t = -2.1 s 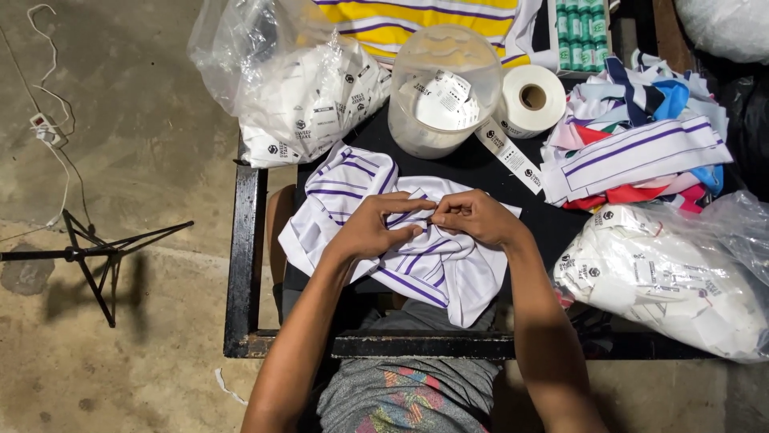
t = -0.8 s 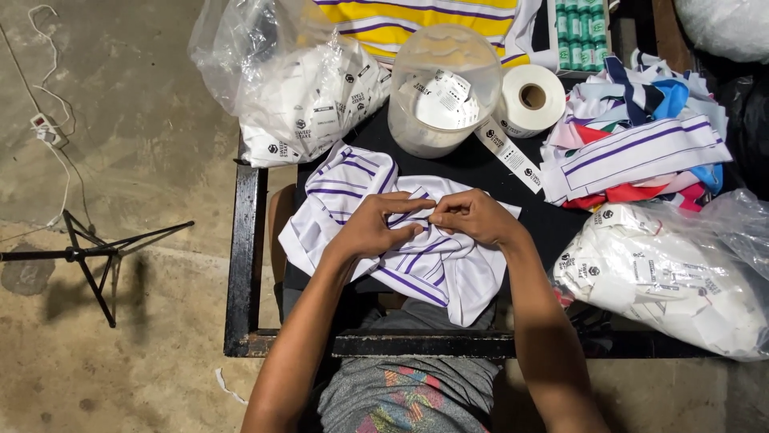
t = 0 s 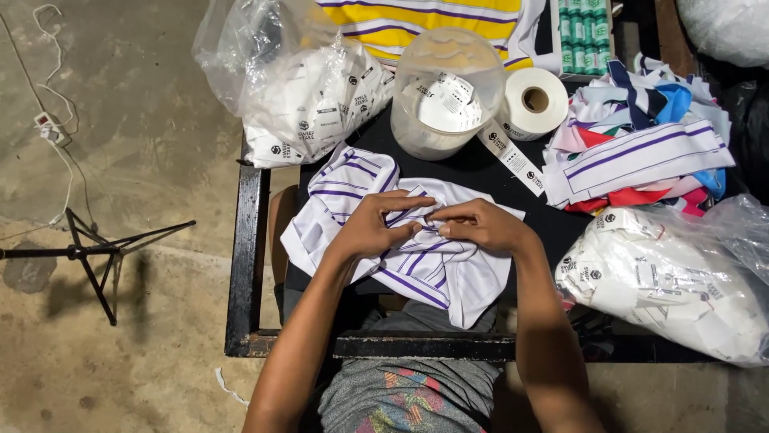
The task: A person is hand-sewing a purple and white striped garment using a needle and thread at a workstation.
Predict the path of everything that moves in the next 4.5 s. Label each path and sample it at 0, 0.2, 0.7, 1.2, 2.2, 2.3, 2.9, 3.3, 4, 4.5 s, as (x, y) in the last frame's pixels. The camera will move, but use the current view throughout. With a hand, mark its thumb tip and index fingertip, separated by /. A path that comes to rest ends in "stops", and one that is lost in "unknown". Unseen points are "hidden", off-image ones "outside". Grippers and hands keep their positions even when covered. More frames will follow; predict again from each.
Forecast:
right hand: (442, 229)/(428, 223) (449, 226)/(443, 232) (438, 229)/(433, 228) (437, 226)/(434, 230) (434, 224)/(432, 231) (433, 224)/(431, 231) (432, 228)/(431, 232) (433, 222)/(429, 225) stops

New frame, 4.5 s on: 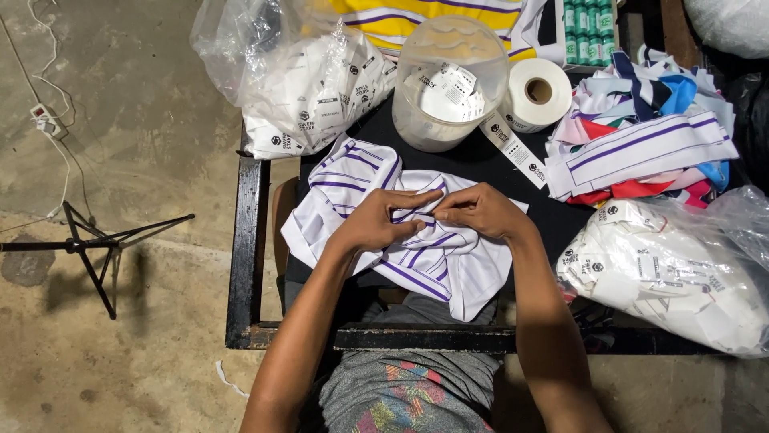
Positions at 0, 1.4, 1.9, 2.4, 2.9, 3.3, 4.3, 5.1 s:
small thread snips: hidden hidden hidden hidden (460, 211) (453, 197) (480, 214) (467, 211)
left hand: (421, 226)/(440, 193) (423, 228)/(441, 193) (423, 228)/(440, 191) (423, 228)/(440, 191) (410, 209)/(430, 175) (427, 200)/(437, 168) (430, 224)/(428, 202) (426, 224)/(431, 193)
right hand: (434, 216)/(432, 216) (435, 219)/(435, 225) (433, 218)/(433, 224) (432, 218)/(432, 224) (435, 230)/(425, 211) (424, 215)/(428, 209) (450, 230)/(434, 210) (446, 219)/(438, 218)

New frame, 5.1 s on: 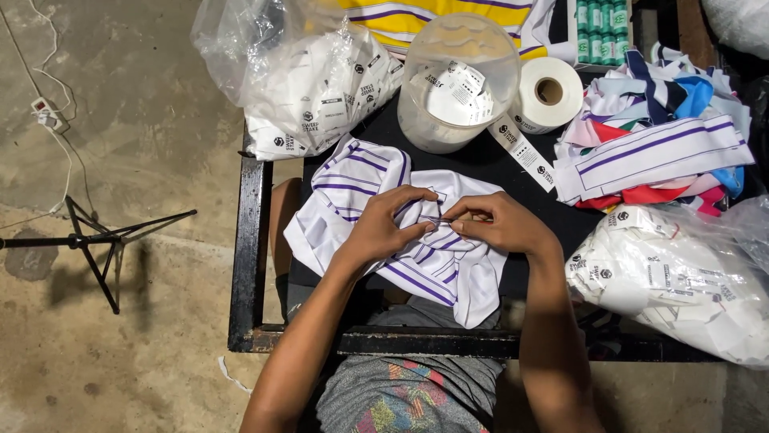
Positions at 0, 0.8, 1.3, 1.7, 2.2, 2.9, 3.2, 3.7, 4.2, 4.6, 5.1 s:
left hand: (430, 229)/(436, 199) (429, 228)/(437, 195) (428, 226)/(436, 194) (429, 227)/(436, 194) (430, 227)/(438, 193) (430, 226)/(438, 192) (430, 226)/(437, 192) (428, 226)/(435, 192) (428, 236)/(429, 212) (426, 229)/(430, 220) (425, 227)/(434, 208)
right hand: (451, 225)/(444, 223) (441, 220)/(437, 224) (441, 218)/(440, 227) (440, 217)/(437, 224) (438, 218)/(435, 224) (437, 220)/(431, 224) (437, 220)/(431, 224) (440, 219)/(435, 223) (435, 225)/(429, 226) (437, 222)/(432, 227) (441, 221)/(437, 225)

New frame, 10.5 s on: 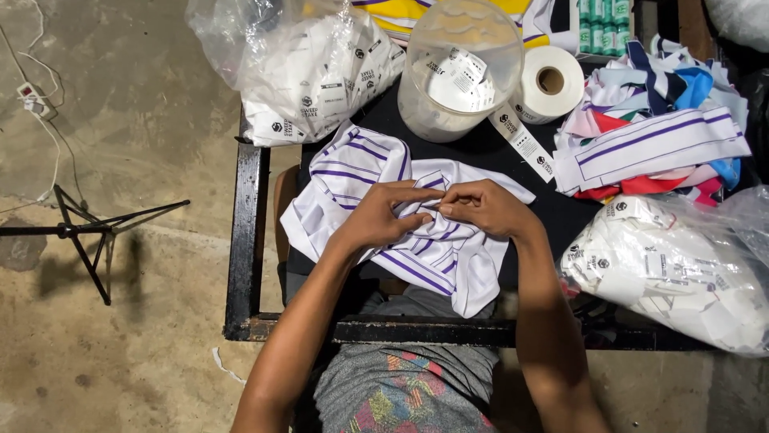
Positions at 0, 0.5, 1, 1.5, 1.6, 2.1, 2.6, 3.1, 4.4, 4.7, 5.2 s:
small thread snips: hidden hidden hidden hidden hidden hidden (473, 202) (467, 191) (455, 208) stops
left hand: (428, 219)/(442, 194) (427, 218)/(442, 193) (428, 219)/(442, 191) (428, 219)/(443, 193) (430, 218)/(445, 193) (425, 213)/(439, 193) (418, 209)/(432, 192) (417, 206)/(423, 190) (423, 225)/(432, 204) (422, 221)/(433, 205) (424, 229)/(434, 210)
right hand: (440, 210)/(439, 216) (440, 209)/(439, 216) (439, 209)/(438, 215) (442, 210)/(440, 217) (442, 209)/(440, 217) (448, 209)/(443, 215) (454, 208)/(445, 209) (462, 197)/(446, 185) (440, 216)/(434, 209) (440, 220)/(433, 212) (439, 223)/(437, 218)

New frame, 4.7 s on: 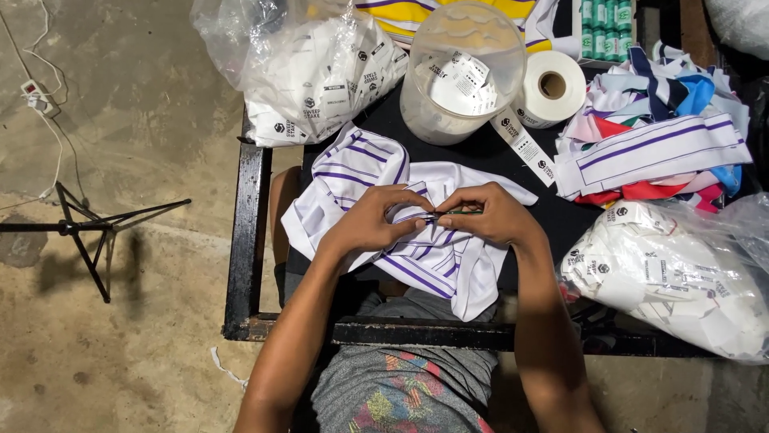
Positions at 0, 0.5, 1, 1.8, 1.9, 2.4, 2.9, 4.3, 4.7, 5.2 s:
right hand: (441, 223)/(435, 215) (441, 225)/(438, 221) (439, 222)/(440, 228) (438, 214)/(452, 233) (438, 214)/(449, 232) (439, 213)/(448, 231) (440, 215)/(449, 231) (438, 216)/(448, 234) (439, 217)/(445, 233) (440, 214)/(442, 230)

